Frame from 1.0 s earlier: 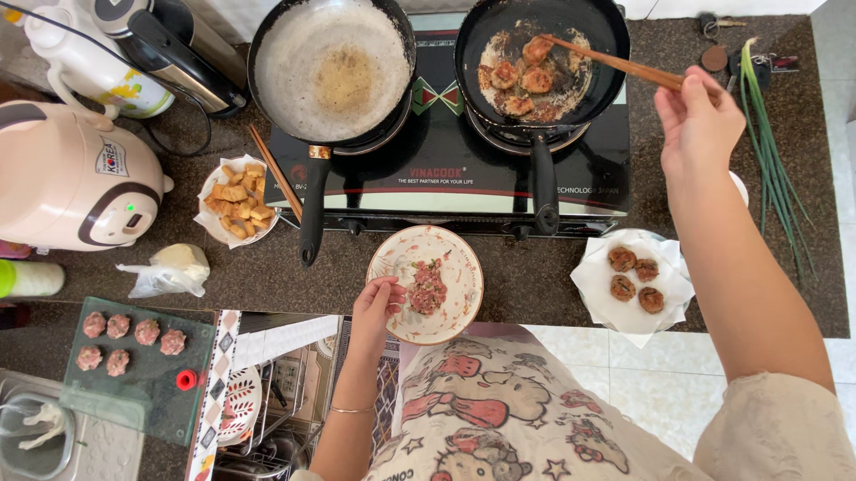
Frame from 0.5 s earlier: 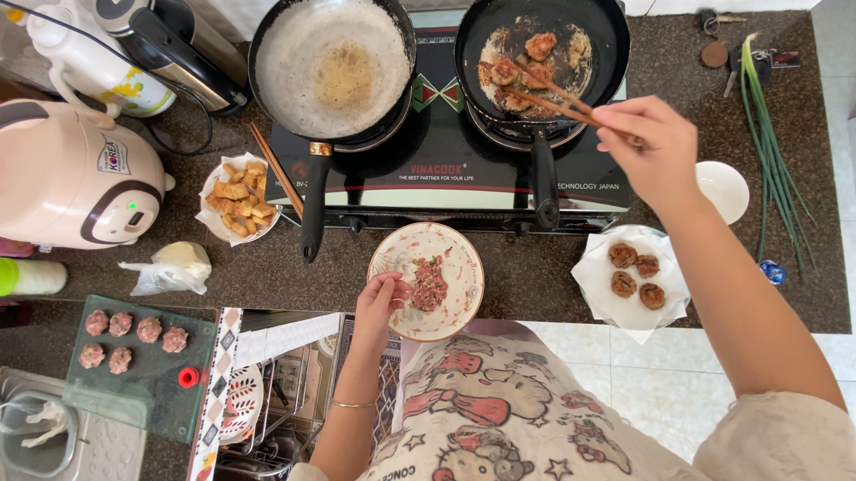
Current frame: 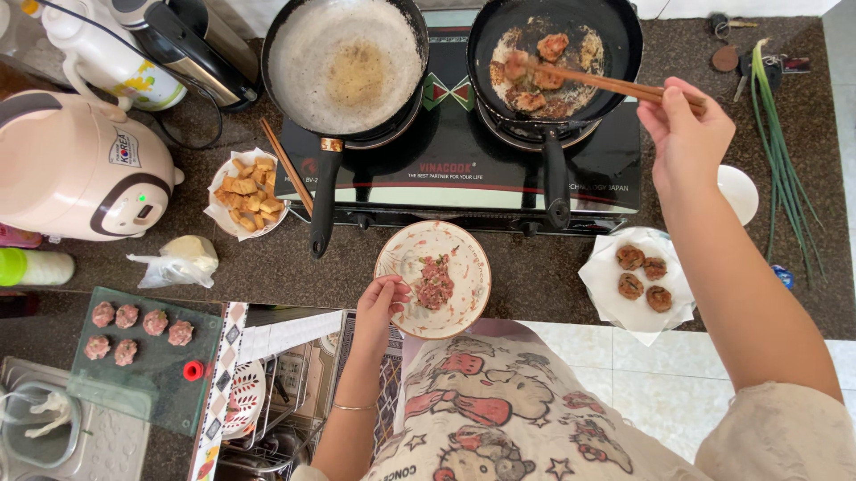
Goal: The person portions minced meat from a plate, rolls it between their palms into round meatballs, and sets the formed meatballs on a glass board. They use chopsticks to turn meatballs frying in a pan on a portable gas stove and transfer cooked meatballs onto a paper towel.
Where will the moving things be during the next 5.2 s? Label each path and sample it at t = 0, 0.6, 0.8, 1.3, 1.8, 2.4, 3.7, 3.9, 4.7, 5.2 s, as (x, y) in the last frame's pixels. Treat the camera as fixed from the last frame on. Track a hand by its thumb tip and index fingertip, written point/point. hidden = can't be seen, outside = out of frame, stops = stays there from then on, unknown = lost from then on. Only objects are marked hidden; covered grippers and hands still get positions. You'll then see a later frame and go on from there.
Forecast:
pair of long wooden chopsticks: (615, 86) (696, 194) (740, 314) (677, 384) (673, 382) (655, 377) (644, 137) (652, 126) (622, 122) (626, 106)
browned fried meatball: (630, 286) (630, 286) (630, 286) (630, 286) (613, 300) (604, 300) (579, 72) (580, 75) (576, 67) (576, 67)
left hand: (389, 282)/(400, 279) (407, 279)/(418, 279) (431, 280)/(442, 282) (463, 289)/(472, 293) (454, 293)/(463, 297) (462, 296)/(471, 300) (384, 291)/(395, 289) (396, 283)/(406, 281) stops
right hand: (676, 86)/(670, 80) (790, 251)/(769, 240) (813, 382)/(806, 371) (715, 433)/(719, 421) (714, 430)/(713, 421) (684, 419)/(684, 412) (658, 170)/(662, 159) (672, 154)/(678, 145) (663, 136)/(659, 118) (697, 96)/(691, 92)

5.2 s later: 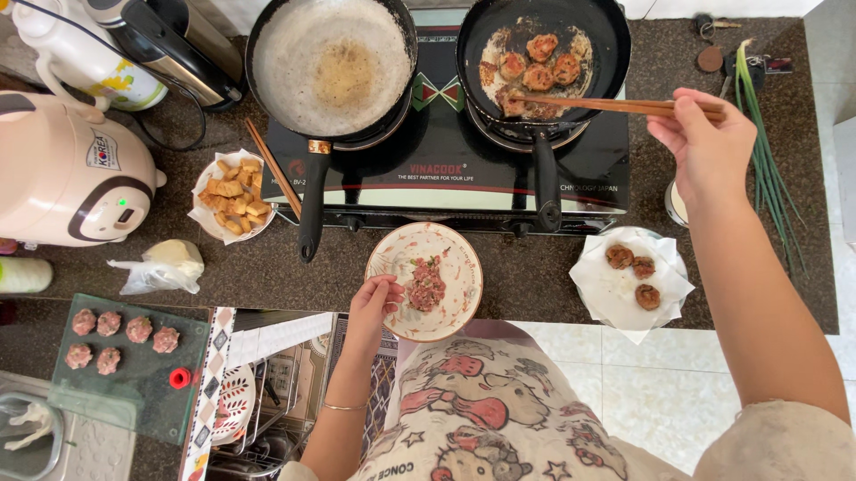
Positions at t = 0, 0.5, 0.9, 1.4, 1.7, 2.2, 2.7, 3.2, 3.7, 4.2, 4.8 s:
pair of long wooden chopsticks: (615, 106) (599, 127) (672, 146) (620, 160) (622, 170) stops
portion of raw minced meat: hidden hidden hidden hidden hidden (434, 269) (443, 273) (462, 275) (461, 301) (455, 297) (449, 297)
left hand: (384, 282)/(395, 280) (390, 280)/(401, 278) (389, 284)/(399, 281) (365, 296)/(374, 291) (321, 313)/(331, 306) (290, 325)/(302, 319) (292, 305)/(304, 300) (387, 265)/(390, 254) (365, 227)/(356, 224) (364, 219)/(353, 218) (357, 213)/(359, 214)
right hand: (685, 96)/(679, 92) (636, 140)/(638, 129) (716, 184)/(720, 174) (580, 210)/(580, 188) (552, 266)/(556, 246) (429, 291)/(420, 279) (439, 276)/(434, 257) (468, 278)/(457, 256) (475, 289)/(461, 285) (468, 288)/(453, 285) (461, 286)/(449, 281)

